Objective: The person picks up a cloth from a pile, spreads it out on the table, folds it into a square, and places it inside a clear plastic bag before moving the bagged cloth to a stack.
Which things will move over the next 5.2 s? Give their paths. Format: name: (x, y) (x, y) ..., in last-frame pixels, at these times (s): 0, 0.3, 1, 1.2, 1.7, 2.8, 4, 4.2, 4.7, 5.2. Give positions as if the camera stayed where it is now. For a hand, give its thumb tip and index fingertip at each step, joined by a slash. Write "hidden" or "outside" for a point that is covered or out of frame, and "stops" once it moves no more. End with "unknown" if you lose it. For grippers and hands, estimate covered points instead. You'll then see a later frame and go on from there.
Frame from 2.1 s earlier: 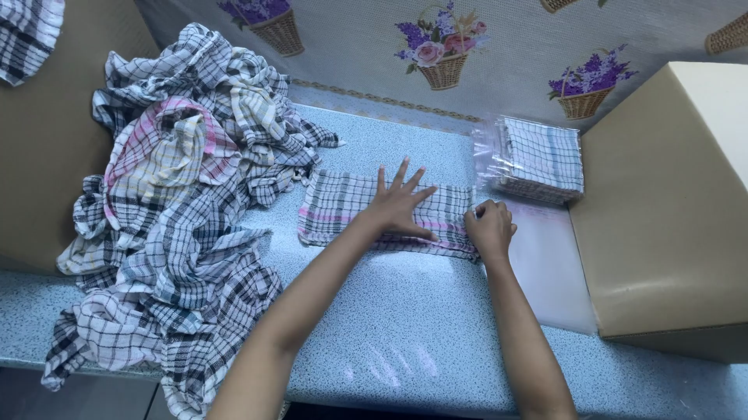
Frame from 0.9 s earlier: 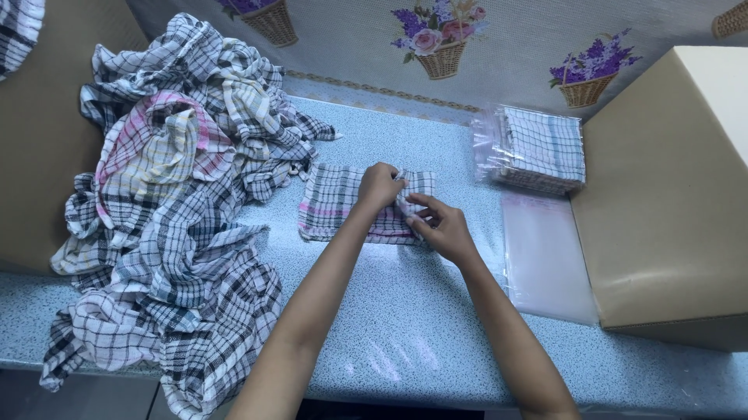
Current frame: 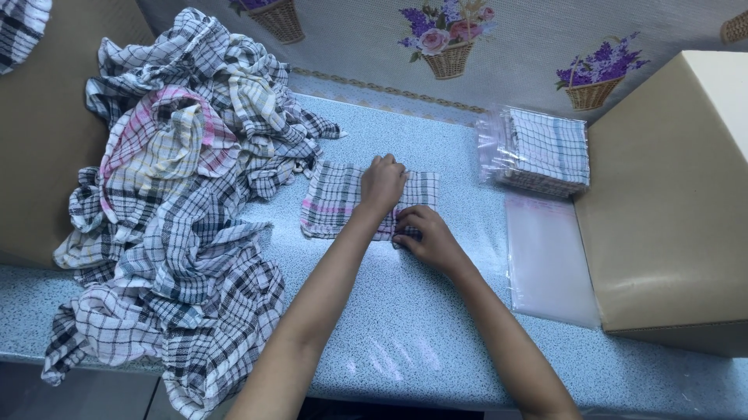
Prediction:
white plaid cloth with pink stripe: (369, 204) (370, 203) (402, 198) (404, 197) (403, 194) (391, 198) (396, 197) stops
left hand: (405, 176)/(403, 175) (398, 173)/(388, 163) (380, 164)/(372, 154) (366, 168)/(352, 156) (373, 174)/(371, 154) (371, 195)/(379, 149) (363, 171)/(379, 163) (359, 166)/(378, 151) (377, 188)/(386, 176) (375, 188)/(382, 172)
right hand: (395, 239)/(394, 231) (383, 236)/(405, 200) (404, 229)/(428, 189) (401, 229)/(430, 188) (401, 228)/(434, 188) (408, 197)/(403, 185) (399, 189)/(407, 191) (403, 198)/(403, 186) (418, 190)/(413, 185) (411, 197)/(415, 189)

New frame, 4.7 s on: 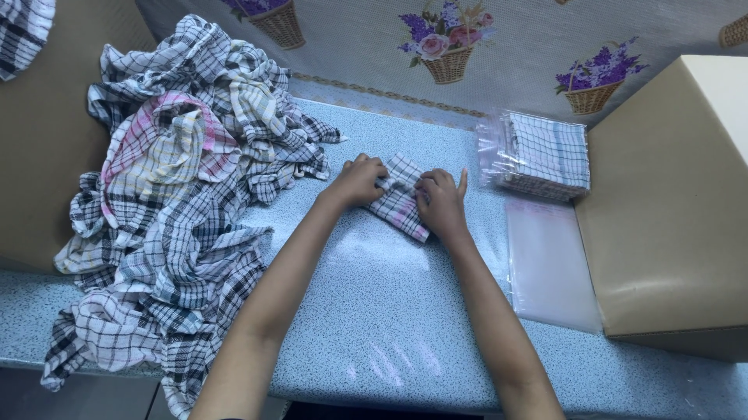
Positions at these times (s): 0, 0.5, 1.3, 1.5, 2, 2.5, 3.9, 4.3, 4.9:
left hand: (379, 192)/(389, 181) (378, 192)/(384, 176) (379, 170)/(382, 168) (381, 169)/(383, 167) (377, 168)/(379, 165) (382, 165)/(389, 163) unknown
right hand: (421, 194)/(415, 189) (413, 201)/(418, 194) (433, 202)/(427, 196) (436, 198)/(429, 190) (442, 194)/(434, 184) (442, 189)/(437, 180) (378, 199)/(413, 180) (376, 212)/(387, 181) (490, 162)/(505, 151)

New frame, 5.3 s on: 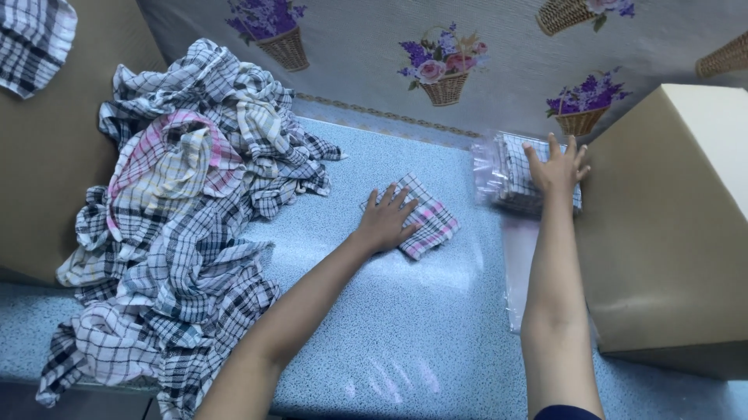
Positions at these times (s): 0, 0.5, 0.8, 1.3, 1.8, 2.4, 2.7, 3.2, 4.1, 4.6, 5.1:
clear plastic bag: (546, 278) (546, 278) (546, 278) (546, 278) (550, 280) (479, 259) (438, 240) (428, 220) (424, 150) (423, 181) (420, 194)
left hand: (420, 224)/(417, 203) (420, 223)/(417, 203) (419, 223)/(418, 202) (421, 223)/(420, 196) (422, 223)/(420, 198) (436, 210)/(434, 190) (413, 191)/(409, 193) (413, 189)/(412, 188) (360, 161)/(378, 176) (393, 183)/(398, 172) (378, 197)/(401, 176)
right hand: (525, 145)/(549, 137) (503, 156)/(535, 153) (503, 156)/(535, 153) (553, 169)/(558, 175) (514, 236)/(520, 240) (449, 225)/(441, 222) (445, 201)/(439, 202) (440, 196)/(435, 190) (414, 208)/(434, 178) (417, 210)/(436, 184) (449, 216)/(435, 195)

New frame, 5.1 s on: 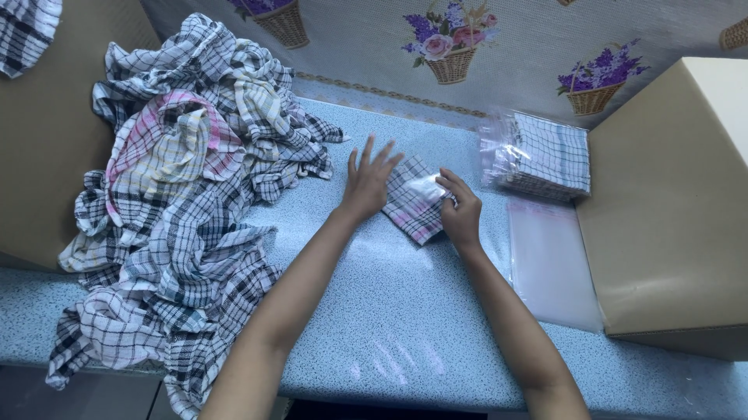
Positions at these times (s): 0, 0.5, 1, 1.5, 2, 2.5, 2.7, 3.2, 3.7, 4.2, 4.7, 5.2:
white plaid cloth with pink stripe: (415, 199) (416, 199) (434, 201) (430, 229) (421, 243) (423, 254) (419, 236) (414, 232) (411, 237) (424, 227) (424, 222) (424, 213)
clear plastic bag: (418, 177) (411, 169) (412, 164) stops
left hand: (377, 181)/(400, 159) (365, 176)/(371, 164) (369, 178)/(379, 170) (384, 185)/(388, 172) (389, 182)/(388, 167) (390, 184)/(390, 171) stops
right hand: (450, 200)/(436, 178) (406, 211)/(424, 198) (430, 211)/(435, 220) (425, 232)/(444, 221) (391, 236)/(403, 202) (413, 233)/(412, 218) (427, 212)/(430, 198) (393, 215)/(398, 198) (376, 230)/(389, 202) (390, 210)/(415, 192) (384, 224)/(389, 197) (389, 201)/(399, 184)

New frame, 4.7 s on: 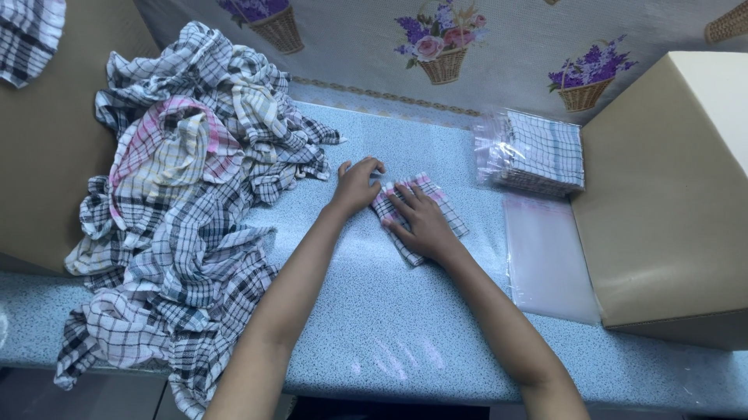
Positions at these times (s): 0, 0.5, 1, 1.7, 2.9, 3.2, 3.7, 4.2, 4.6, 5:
white plaid cloth with pink stripe: (420, 218) (419, 210) (411, 209) (405, 197) (401, 156) (402, 152) (401, 162) (412, 180) (410, 180) (411, 169)
clear plastic bag: (408, 161) (404, 159) (406, 160) (408, 160) (404, 147) (403, 146) (401, 148) (409, 150) stops
left hand: (377, 184)/(385, 173) (375, 185)/(386, 172) (386, 186)/(387, 171) (379, 174)/(376, 173) (383, 174)/(376, 170) (381, 164)/(372, 163) (368, 160)/(366, 157) (377, 164)/(371, 161) (376, 169)/(380, 166) (377, 172)/(378, 162)
right hand: (380, 221)/(385, 195) (384, 199)/(395, 181) (385, 206)/(396, 181) (382, 190)/(389, 168) (382, 148)/(389, 132) (380, 141)/(390, 127) (374, 161)/(389, 137) (379, 190)/(391, 160) (384, 184)/(388, 162) (380, 171)/(389, 146)

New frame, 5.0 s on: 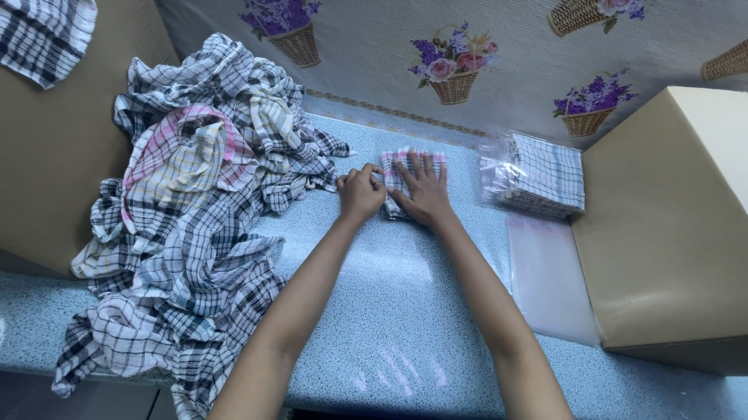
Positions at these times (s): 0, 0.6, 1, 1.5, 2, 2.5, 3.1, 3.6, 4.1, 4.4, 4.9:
white plaid cloth with pink stripe: (414, 186) (405, 217) (406, 223) (421, 242) (412, 226) (407, 214) (397, 204) (400, 204) (407, 217) stops
clear plastic bag: (413, 166) (403, 192) (401, 196) (411, 215) (410, 213) (407, 211) (400, 211) (401, 211) (407, 219) stops
left hand: (380, 187)/(381, 177) (379, 180)/(376, 180) (377, 181)/(367, 176) (380, 189)/(386, 179) (376, 188)/(386, 173) (381, 185)/(384, 169) (351, 180)/(362, 166) (357, 181)/(367, 175) (366, 182)/(371, 176) (390, 187)/(393, 179) (394, 189)/(397, 179)
right hand: (384, 186)/(393, 162) (371, 234)/(382, 197) (373, 245)/(382, 200) (392, 247)/(391, 218) (375, 234)/(383, 203) (370, 222)/(378, 191) (368, 206)/(374, 178) (368, 216)/(374, 184) (372, 242)/(376, 200) (376, 239)/(392, 202) (373, 232)/(387, 195)

